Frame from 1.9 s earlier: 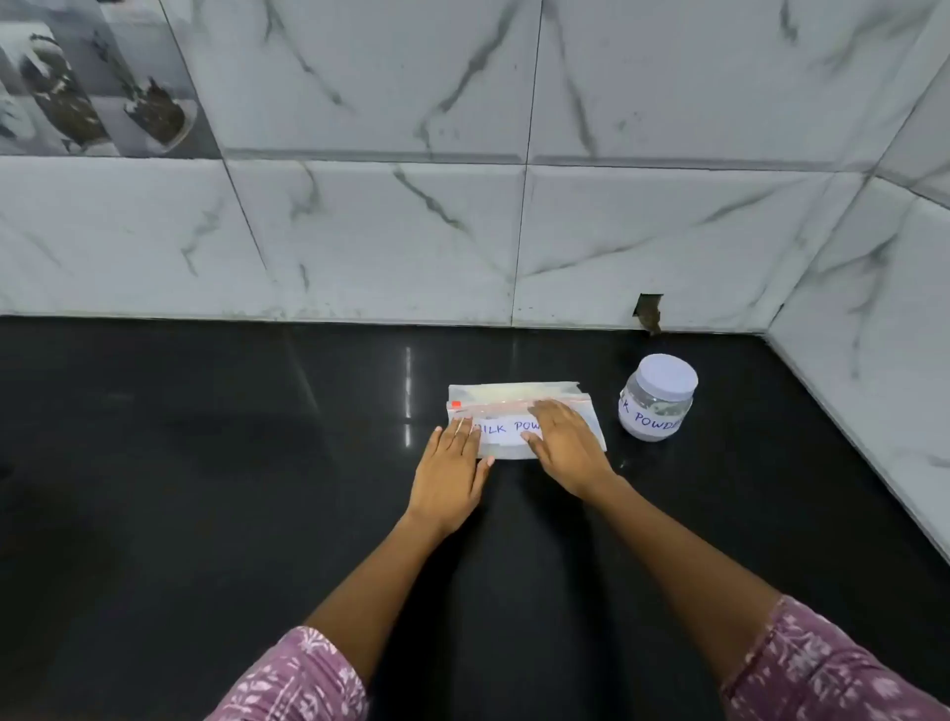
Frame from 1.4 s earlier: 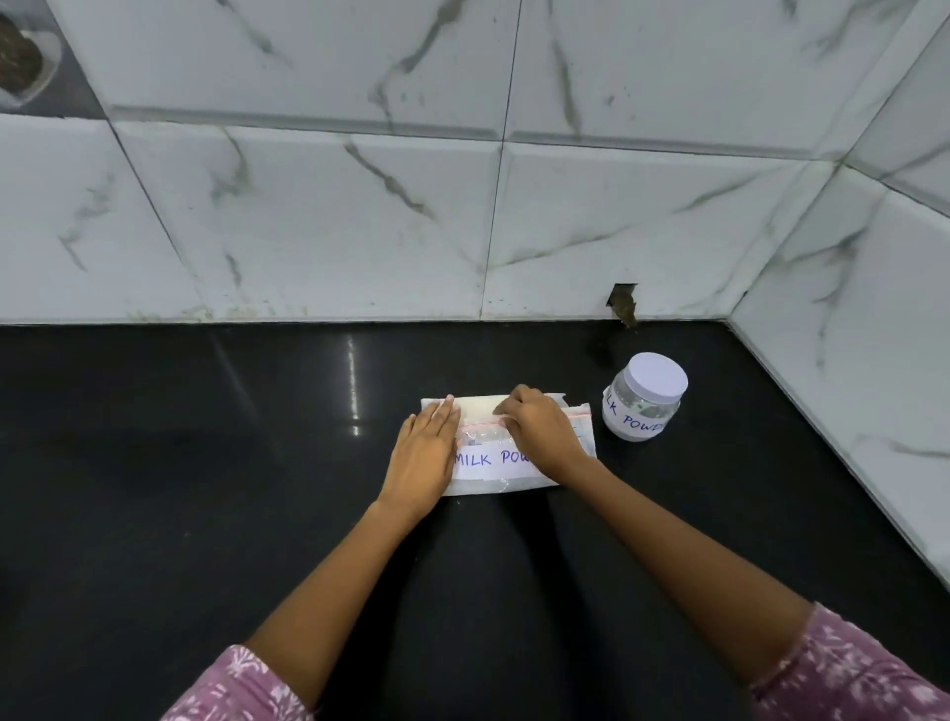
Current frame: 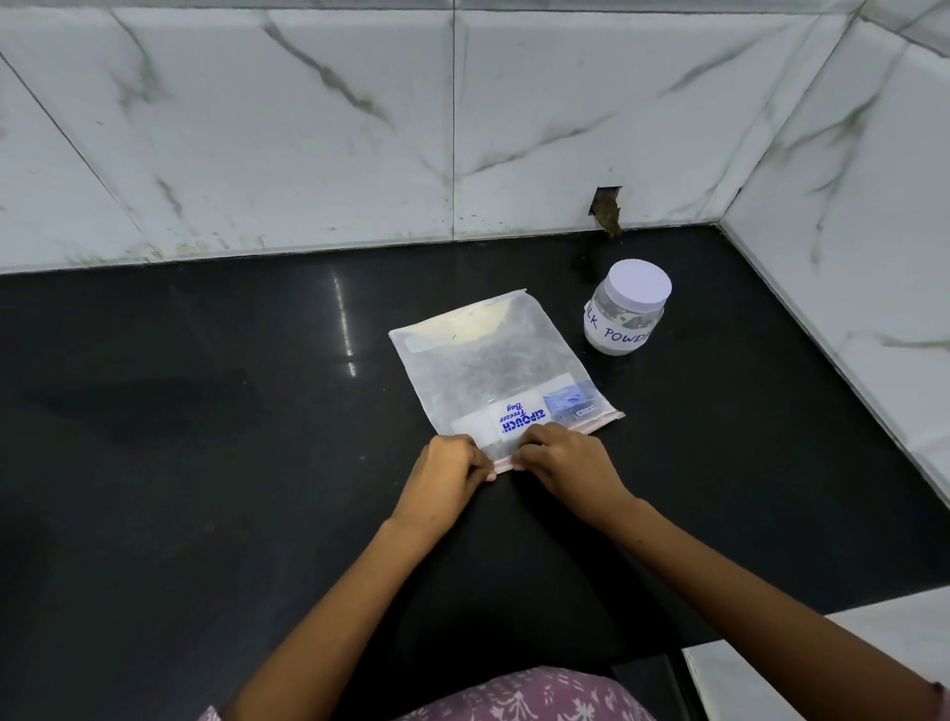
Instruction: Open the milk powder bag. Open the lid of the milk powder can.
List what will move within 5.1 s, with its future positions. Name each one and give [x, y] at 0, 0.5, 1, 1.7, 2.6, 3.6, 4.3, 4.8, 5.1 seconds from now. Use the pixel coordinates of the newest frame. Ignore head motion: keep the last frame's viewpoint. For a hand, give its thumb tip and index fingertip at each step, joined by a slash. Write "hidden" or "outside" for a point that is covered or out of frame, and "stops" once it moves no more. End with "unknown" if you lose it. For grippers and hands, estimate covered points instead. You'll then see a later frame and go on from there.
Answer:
clear zip bag of milk powder: [502, 379] [501, 381] [481, 362] [494, 355] [515, 378] [508, 389] stops
small clear labelled jar: [620, 318] [620, 318] [620, 318] [620, 318] [620, 318] [656, 387] [674, 384] [684, 383] [692, 382]
round white jar lid: [638, 282] [638, 282] [638, 282] [638, 282] [638, 282] [675, 348] [680, 356] [688, 354] [686, 351]
left hand: [492, 469]/[494, 467] [485, 465]/[488, 464] [440, 423]/[466, 423] [442, 415]/[461, 400] [547, 430]/[547, 415] [712, 403]/[656, 349] [711, 397]/[668, 353] [705, 396]/[662, 354] [710, 392]/[652, 348]
right hand: [526, 467]/[525, 468] [526, 450]/[523, 453] [562, 393]/[546, 394] [608, 373]/[584, 353] [626, 404]/[621, 400] [649, 361]/[683, 328] [672, 385]/[672, 327] [674, 392]/[668, 322] [674, 381]/[661, 316]

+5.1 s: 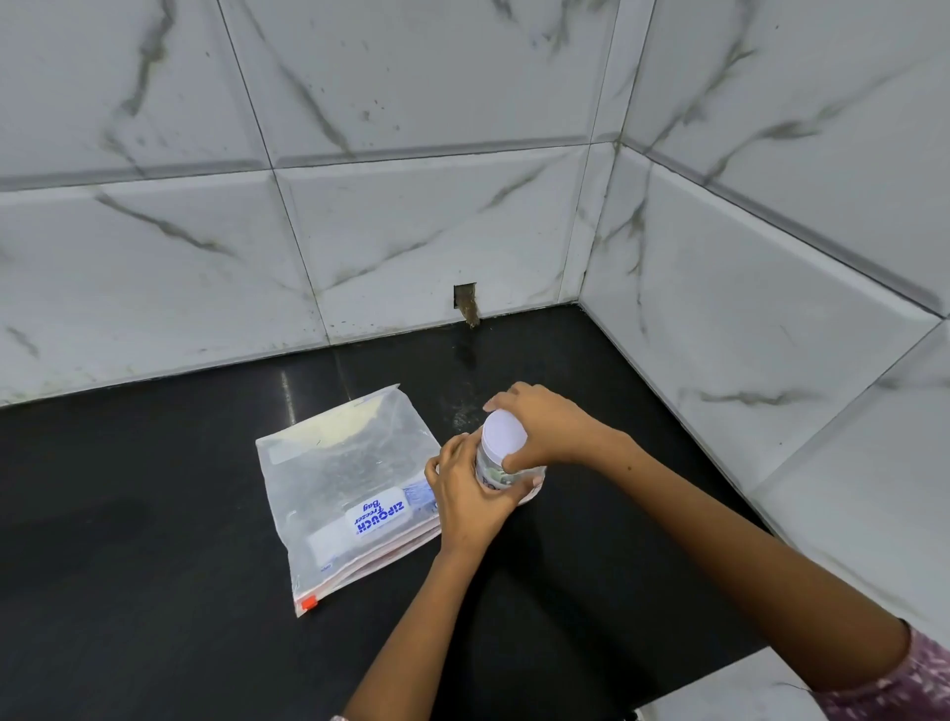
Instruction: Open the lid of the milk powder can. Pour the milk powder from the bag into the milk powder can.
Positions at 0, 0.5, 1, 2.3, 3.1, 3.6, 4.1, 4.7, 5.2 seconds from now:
clear zip bag of milk powder: [353, 491] [353, 491] [353, 491] [342, 448] [323, 440] [344, 459] [349, 454] [331, 422] [369, 395]
small clear labelled jar: [502, 467] [500, 475] [506, 459] [476, 481] [476, 481] [476, 481] [487, 475] [345, 549] [318, 541]
round white jar lid: [506, 434] [503, 439] [543, 513] [509, 566] stops
left hand: [534, 471]/[486, 433] [533, 480]/[488, 443] [529, 477]/[476, 421] [266, 482]/[299, 466] [179, 384]/[248, 356] [400, 394]/[397, 372] [374, 356]/[380, 356] [336, 319]/[340, 320] [365, 304]/[374, 311]
right hand: [498, 465]/[488, 403] [504, 472]/[479, 423] [525, 543]/[542, 485] [401, 447]/[402, 444] [393, 349]/[373, 345] [405, 357]/[394, 359] [483, 454]/[494, 452] [363, 526]/[365, 517] [314, 504]/[342, 459]

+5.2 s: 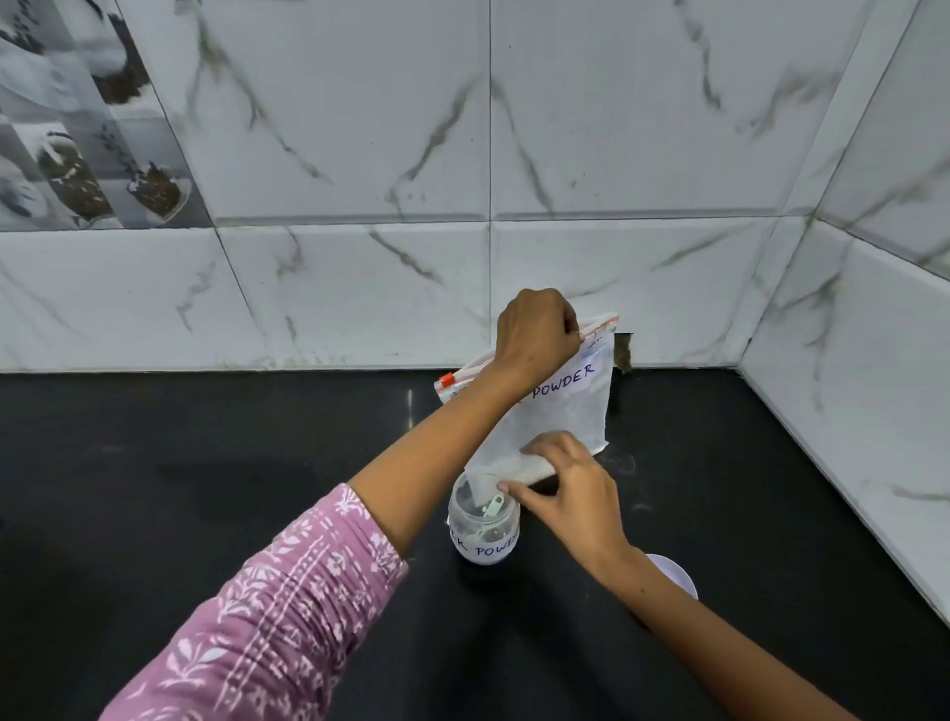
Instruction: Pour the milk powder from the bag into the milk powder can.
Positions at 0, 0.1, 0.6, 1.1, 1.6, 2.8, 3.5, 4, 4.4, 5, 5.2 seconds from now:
clear zip bag of milk powder: [546, 409] [566, 403] [611, 389] [586, 464] [584, 454] [577, 405] [559, 430] [561, 414] [560, 380] [576, 366] [569, 379]
left hand: [568, 331]/[572, 338] [578, 326]/[581, 335] [592, 303]/[600, 312] [628, 387]/[606, 381] [615, 373]/[643, 364] [518, 329]/[516, 320] [467, 376]/[461, 369] [481, 369]/[458, 353] [475, 381]/[458, 369] [480, 390]/[474, 376] [490, 416]/[485, 404]
right hand: [498, 485]/[521, 455] [505, 460]/[541, 425] [629, 424]/[642, 415] [624, 404]/[627, 399] [635, 399]/[633, 386] [691, 412]/[698, 411] [634, 437]/[642, 426] [607, 471]/[613, 459] [620, 430]/[626, 413] [641, 425]/[643, 402] [643, 426]/[643, 403]

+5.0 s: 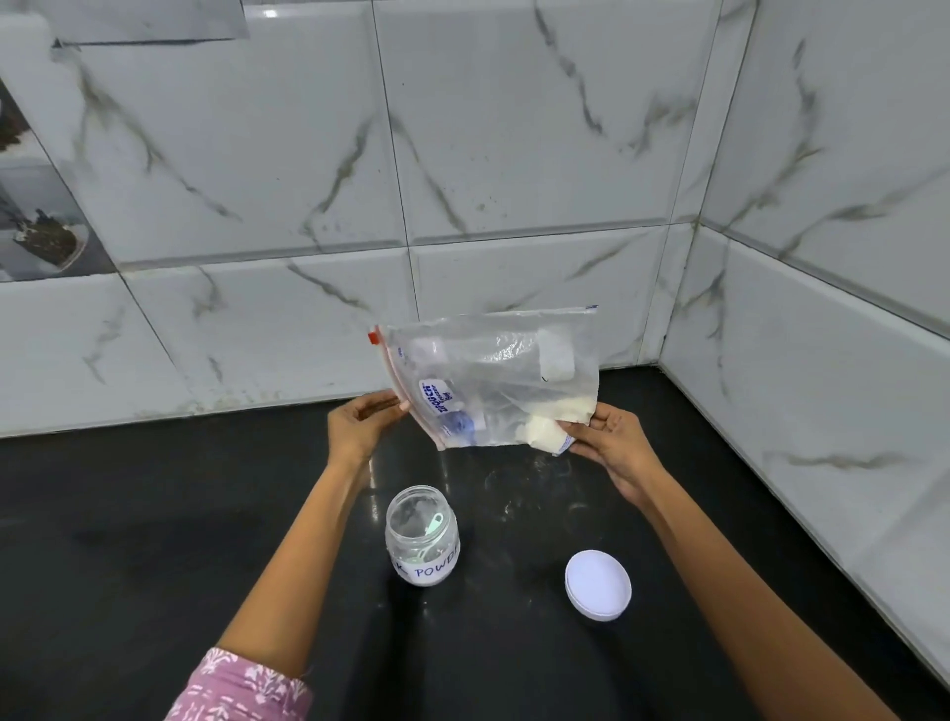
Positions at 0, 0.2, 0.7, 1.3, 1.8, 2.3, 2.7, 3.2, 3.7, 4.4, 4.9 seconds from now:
clear zip bag of milk powder: [496, 378] [490, 391] [497, 372] [488, 406] [466, 394] [451, 398] [446, 403] [447, 421] [451, 533] [455, 487] [444, 429]
left hand: [406, 411]/[399, 398] [419, 435]/[415, 425] [401, 403]/[404, 407] [366, 444]/[372, 453] [390, 480]/[395, 480] [375, 481]/[384, 482] [366, 481]/[371, 479] [368, 491]/[374, 488] [369, 491]/[375, 490] [367, 489]/[372, 490] [359, 481]/[366, 482]
right hand: [560, 427]/[561, 405] [560, 427]/[560, 406] [565, 426]/[565, 404] [573, 455]/[575, 436] [568, 417]/[567, 400] [579, 412]/[561, 420] [582, 461]/[581, 438] [578, 447]/[565, 461] [587, 578]/[552, 539] [522, 555]/[514, 554] [536, 435]/[549, 473]

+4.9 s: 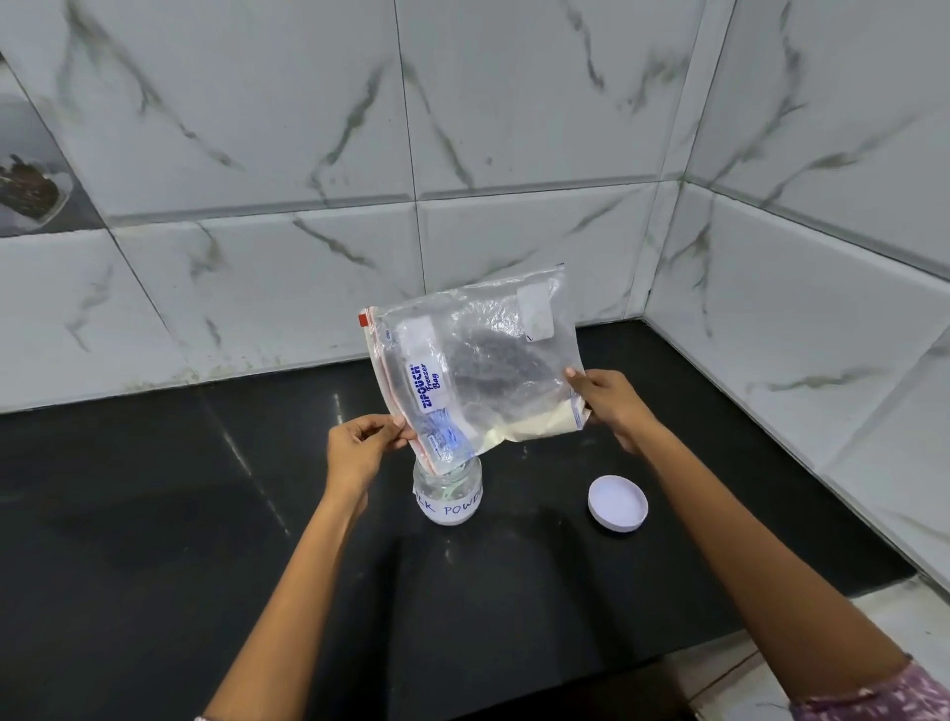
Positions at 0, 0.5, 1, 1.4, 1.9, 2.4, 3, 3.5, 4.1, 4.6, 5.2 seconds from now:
clear zip bag of milk powder: [478, 367] [477, 369] [472, 361] [468, 338] [460, 339] [442, 346] [432, 345] [428, 344] [433, 346] [430, 353] [434, 356]
left hand: [400, 420]/[406, 421] [401, 415]/[407, 418] [397, 418]/[404, 420] [400, 419]/[408, 420] [404, 438]/[410, 436] [401, 447]/[406, 443] stops
right hand: [564, 368]/[574, 404] [570, 367]/[562, 391] [560, 391]/[556, 384] [565, 360]/[561, 347] [566, 339]/[560, 336] [553, 321]/[547, 330] [555, 338]/[544, 313] [572, 315]/[569, 314] [535, 317]/[531, 323] [530, 360]/[528, 320] [526, 331]/[522, 331]

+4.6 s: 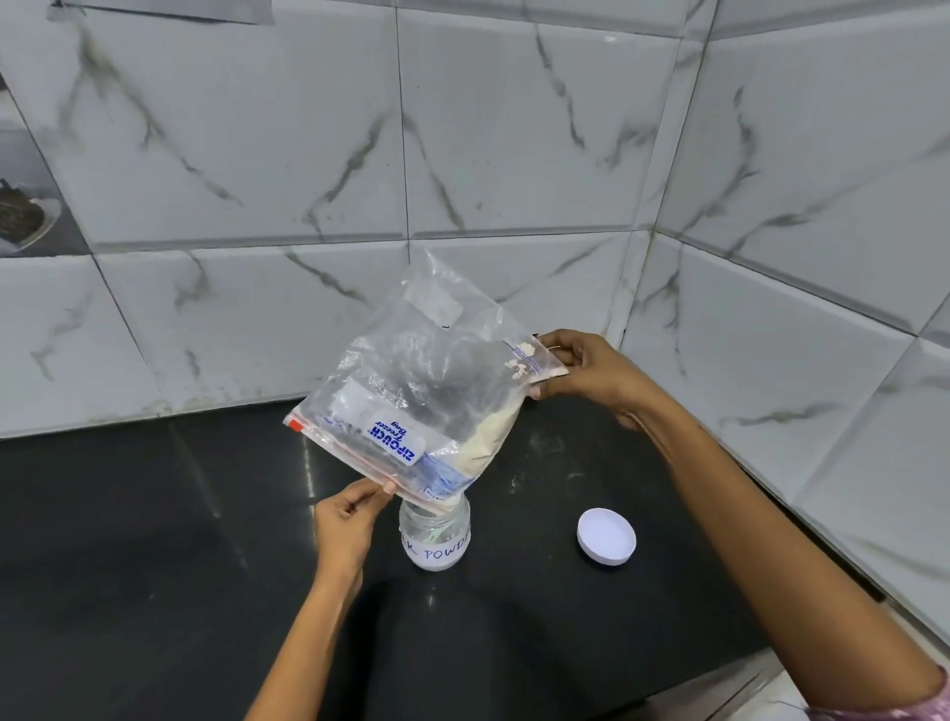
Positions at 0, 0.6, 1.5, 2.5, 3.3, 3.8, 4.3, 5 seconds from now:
clear zip bag of milk powder: [429, 387] [433, 389] [404, 387] [403, 392] [409, 384] [386, 394] [409, 398] [402, 395]
left hand: [395, 485]/[396, 478] [398, 484]/[398, 475] [400, 498]/[399, 497] [396, 501]/[395, 496] [394, 501]/[391, 499] [398, 508]/[397, 501] [401, 508]/[403, 500] [382, 515]/[390, 498]
right hand: [528, 394]/[525, 356] [525, 366]/[519, 366] [508, 331]/[500, 342] [504, 368]/[507, 328] [532, 339]/[542, 331] [507, 330]/[498, 323] [487, 447]/[501, 418] [478, 456]/[475, 450]

